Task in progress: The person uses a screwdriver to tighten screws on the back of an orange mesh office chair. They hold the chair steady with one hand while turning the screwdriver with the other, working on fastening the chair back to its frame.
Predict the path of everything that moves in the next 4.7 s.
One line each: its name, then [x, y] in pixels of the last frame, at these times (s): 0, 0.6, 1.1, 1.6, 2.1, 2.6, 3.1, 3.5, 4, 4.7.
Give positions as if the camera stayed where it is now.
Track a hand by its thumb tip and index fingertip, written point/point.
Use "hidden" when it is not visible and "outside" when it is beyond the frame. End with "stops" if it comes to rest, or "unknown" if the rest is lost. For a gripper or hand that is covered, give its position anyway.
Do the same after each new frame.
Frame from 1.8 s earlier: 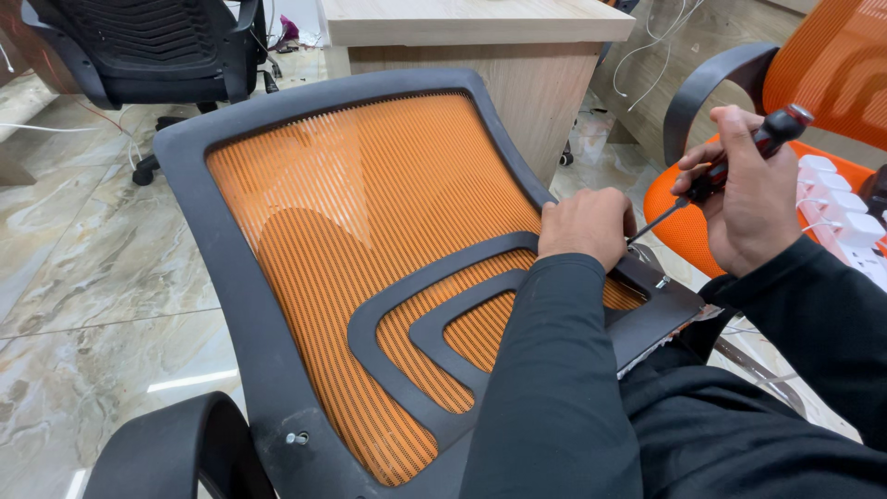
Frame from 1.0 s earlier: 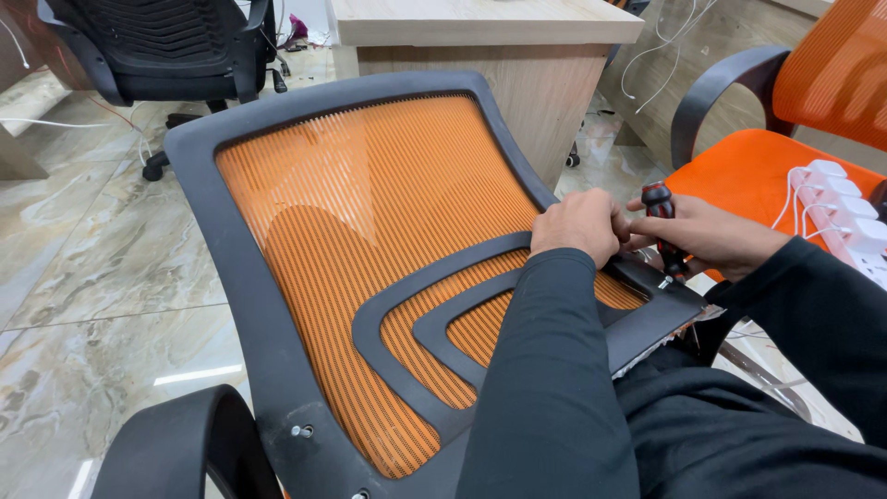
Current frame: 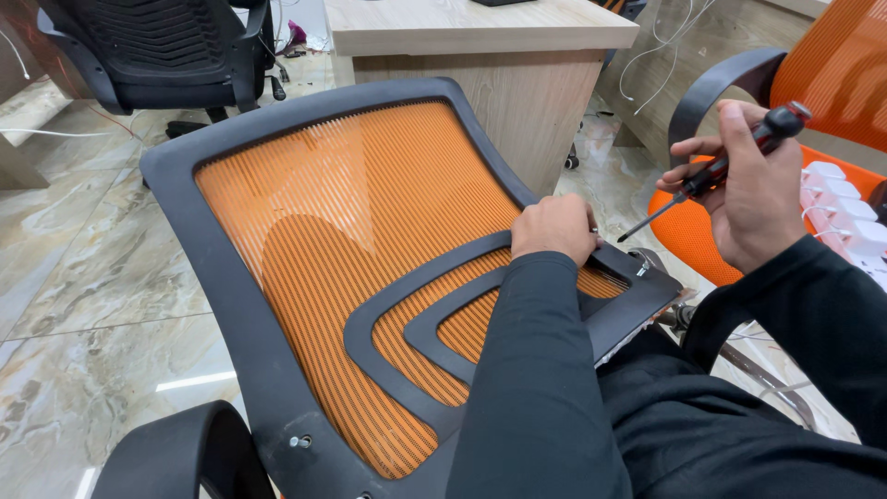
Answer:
red and black screwdriver: [715, 172] [707, 172] [706, 171] [689, 179] [726, 162] [728, 166] [719, 167] [719, 169] [715, 167] [712, 169]
left hand: [598, 241]/[588, 229] [598, 241]/[596, 233] [596, 242]/[598, 233] [591, 241]/[592, 242] [604, 253]/[592, 242] [606, 245]/[594, 237] [611, 245]/[597, 239] [613, 244]/[599, 238] [610, 245]/[599, 239] [615, 242]/[611, 232]
right hand: [732, 108]/[720, 113] [700, 132]/[693, 138] [684, 147]/[671, 153] [676, 155]/[652, 179] [726, 119]/[695, 140] [729, 122]/[696, 142] [711, 129]/[687, 146] [705, 131]/[684, 145] [701, 131]/[679, 143] [682, 149]/[686, 126]

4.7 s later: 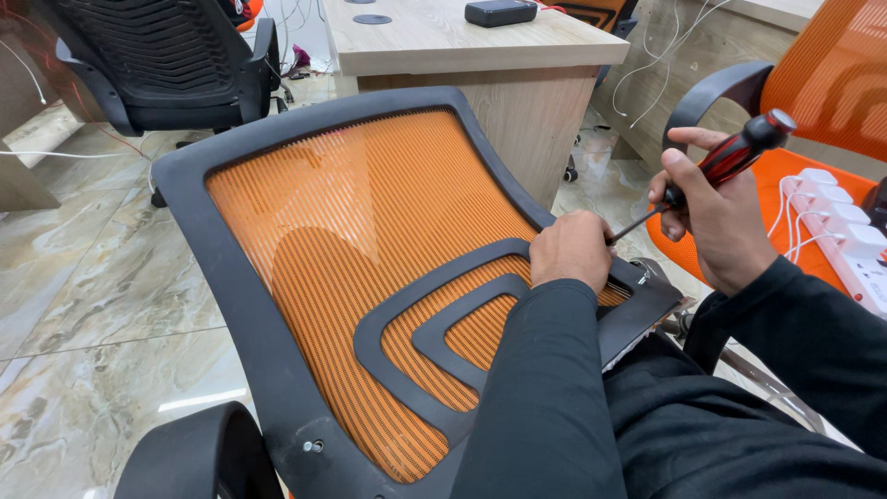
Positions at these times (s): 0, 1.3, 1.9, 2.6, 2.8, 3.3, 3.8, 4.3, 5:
red and black screwdriver: [701, 177] [664, 159] [673, 160] stops
left hand: [612, 250]/[608, 241] [605, 247]/[607, 235] [605, 247]/[607, 234] [600, 244]/[607, 231] [600, 248]/[607, 233] [598, 245]/[603, 231] [597, 239]/[605, 230] [595, 236]/[603, 228] [603, 247]/[606, 232]
right hand: [671, 159]/[675, 138] [653, 180]/[677, 129] [657, 180]/[687, 132] [661, 179]/[692, 129] [661, 176]/[692, 128] [660, 174]/[696, 120] [662, 174]/[699, 115] [666, 173]/[700, 125] [666, 176]/[705, 116]

